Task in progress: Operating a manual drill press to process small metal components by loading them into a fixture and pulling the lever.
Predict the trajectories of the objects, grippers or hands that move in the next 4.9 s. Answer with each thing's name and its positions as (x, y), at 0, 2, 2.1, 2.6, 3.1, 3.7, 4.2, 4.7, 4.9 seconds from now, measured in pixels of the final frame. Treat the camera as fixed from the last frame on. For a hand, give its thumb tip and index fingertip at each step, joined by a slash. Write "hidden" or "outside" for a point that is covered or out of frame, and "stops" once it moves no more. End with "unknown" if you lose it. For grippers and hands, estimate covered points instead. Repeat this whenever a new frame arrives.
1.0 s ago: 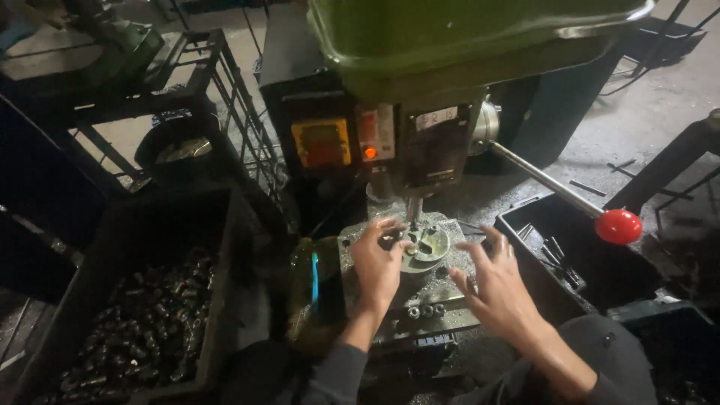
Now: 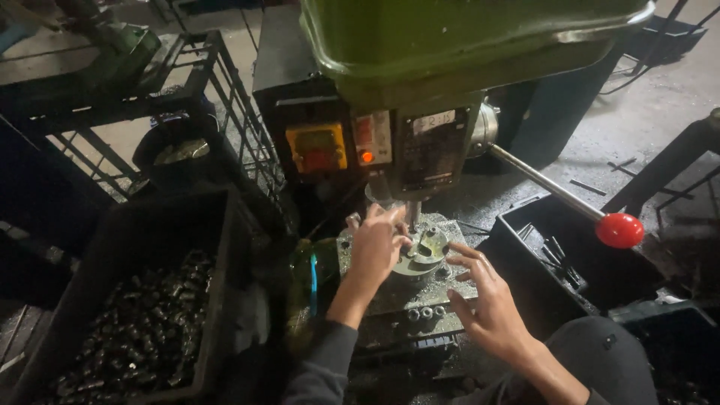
blue toothbrush: (313, 281) (370, 259) (396, 261) (404, 265) (324, 262) (316, 267) (314, 282) stops
drill press feed lever with red knob: (551, 187) hidden hidden (562, 182) (545, 198) (523, 205) stops
left hand: (403, 237)/(407, 209) (372, 292)/(369, 262) (394, 287)/(393, 258) (401, 290)/(396, 261) (326, 300)/(316, 262) (318, 283)/(293, 263) (156, 325)/(145, 330) (140, 343)/(135, 345) (145, 336)/(130, 338)

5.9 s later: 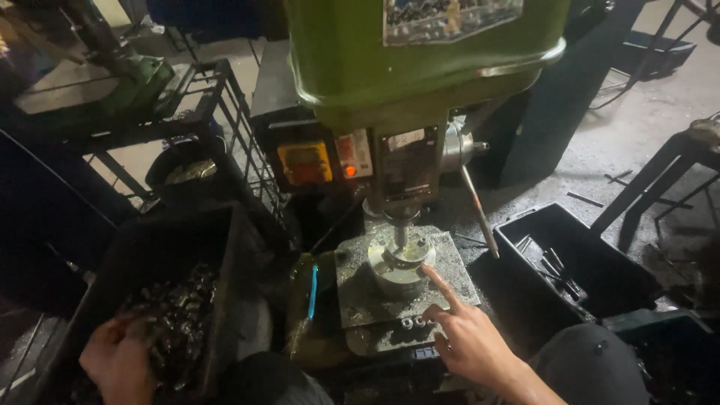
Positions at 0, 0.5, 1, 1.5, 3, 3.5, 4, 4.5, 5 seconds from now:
small metal component: (137, 324) (317, 301) (350, 321) (377, 267) (398, 252) (472, 318) (422, 281) (380, 250) (366, 255)
left hand: (142, 325)/(141, 320) (328, 302)/(330, 291) (358, 324)/(360, 304) (368, 290)/(400, 256) (406, 255)/(397, 246) (484, 323)/(472, 305) (409, 338)/(427, 305) (375, 267)/(377, 226) (368, 261)/(352, 225)
right hand: (441, 336)/(426, 325) (440, 330)/(433, 297) (434, 306)/(430, 278) (439, 287)/(457, 260) (423, 311)/(437, 290) (492, 356)/(472, 341) (432, 314)/(421, 274) (453, 245)/(473, 216) (419, 274)/(403, 238)

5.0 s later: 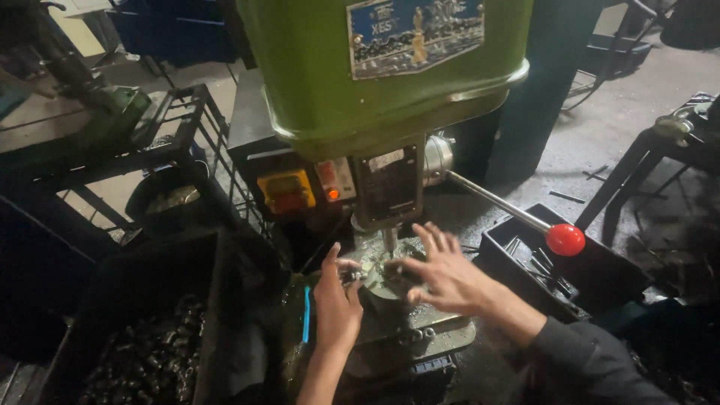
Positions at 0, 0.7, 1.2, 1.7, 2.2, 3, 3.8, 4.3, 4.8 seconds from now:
small metal component: (356, 275) (387, 266) (392, 268) (395, 267) (395, 268) (393, 266) (391, 265) (364, 261) (345, 274)
left hand: (358, 281)/(339, 245) (388, 265)/(380, 233) (384, 270)/(388, 233) (390, 270)/(389, 247) (391, 272)/(387, 240) (392, 267)/(395, 258) (400, 272)/(387, 247) (374, 264)/(359, 229) (343, 274)/(318, 248)
right hand: (410, 291)/(391, 254) (437, 296)/(438, 275) (440, 306)/(430, 284) (443, 311)/(432, 291) (441, 312)/(431, 291) (442, 314)/(437, 294) (411, 324)/(429, 303) (442, 324)/(430, 311) (391, 291)/(398, 271)

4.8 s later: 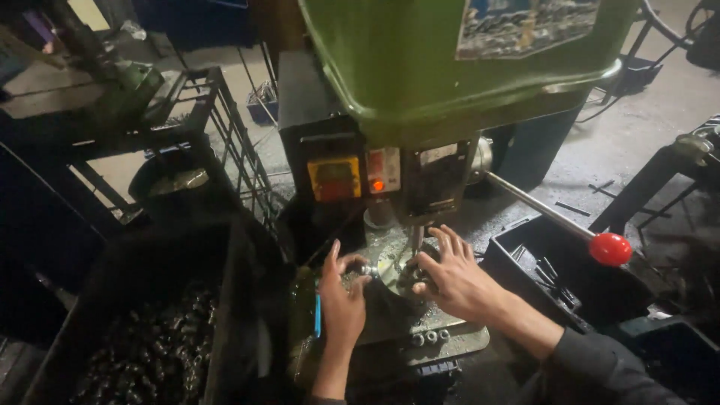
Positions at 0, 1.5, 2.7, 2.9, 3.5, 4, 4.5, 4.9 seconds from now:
small metal component: (367, 271) (353, 272) (409, 264) (413, 264) (417, 269) (414, 267) (410, 266) (419, 264)
left hand: (364, 271)/(340, 242) (355, 276)/(321, 243) (406, 263)/(399, 228) (408, 268)/(400, 229) (414, 273)/(402, 229) (402, 268)/(408, 237) (398, 269)/(406, 248) (328, 306)/(331, 296)
right hand: (412, 291)/(418, 272) (419, 303)/(413, 261) (481, 327)/(477, 317) (482, 330)/(477, 319) (482, 335)/(472, 332) (475, 329)/(471, 334) (478, 335)/(469, 319) (468, 334)/(450, 322)

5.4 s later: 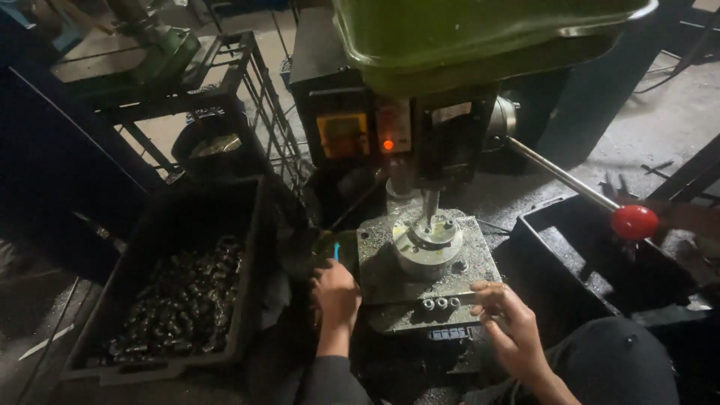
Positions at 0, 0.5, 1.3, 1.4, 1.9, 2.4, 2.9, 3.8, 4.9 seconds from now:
blue toothbrush: (335, 254) (334, 250) (328, 250) (330, 242) (418, 254) (419, 260) (342, 243) (333, 262) (333, 262)
drill press feed lever with red knob: (566, 178) (566, 178) (566, 178) (566, 178) (561, 189) (589, 150) (562, 169) (548, 172) (548, 172)
left hand: (350, 284)/(326, 262) (336, 288)/(328, 256) (332, 293)/(320, 257) (338, 295)/(324, 254) (417, 284)/(416, 253) (416, 287)/(413, 254) (337, 295)/(335, 256) (343, 282)/(320, 263) (363, 295)/(373, 272)
right hand: (485, 317)/(474, 304) (491, 329)/(478, 310) (589, 217)/(591, 195) (629, 146)/(640, 117) outside (685, 229)/(691, 172) (619, 257)/(636, 211) (478, 308)/(464, 291) (457, 307)/(445, 308)

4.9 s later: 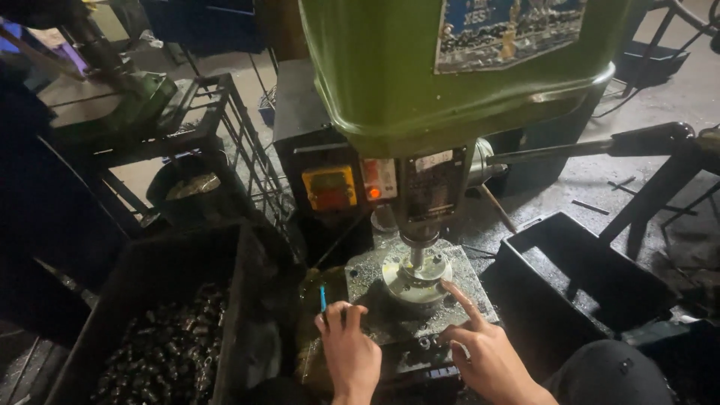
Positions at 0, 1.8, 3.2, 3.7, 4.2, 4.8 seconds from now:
small metal component: hidden hidden (320, 339) (342, 369) (338, 363) (339, 363)
left hand: (355, 341)/(363, 315) outside/(168, 404) (321, 348)/(314, 330) (342, 346)/(353, 346) (334, 343)/(343, 340) (333, 342)/(343, 341)
right hand: (452, 348)/(440, 350) (455, 356)/(442, 357) (443, 269)/(443, 238) (380, 335)/(398, 288) (365, 332)/(378, 273) (364, 375)/(360, 310)

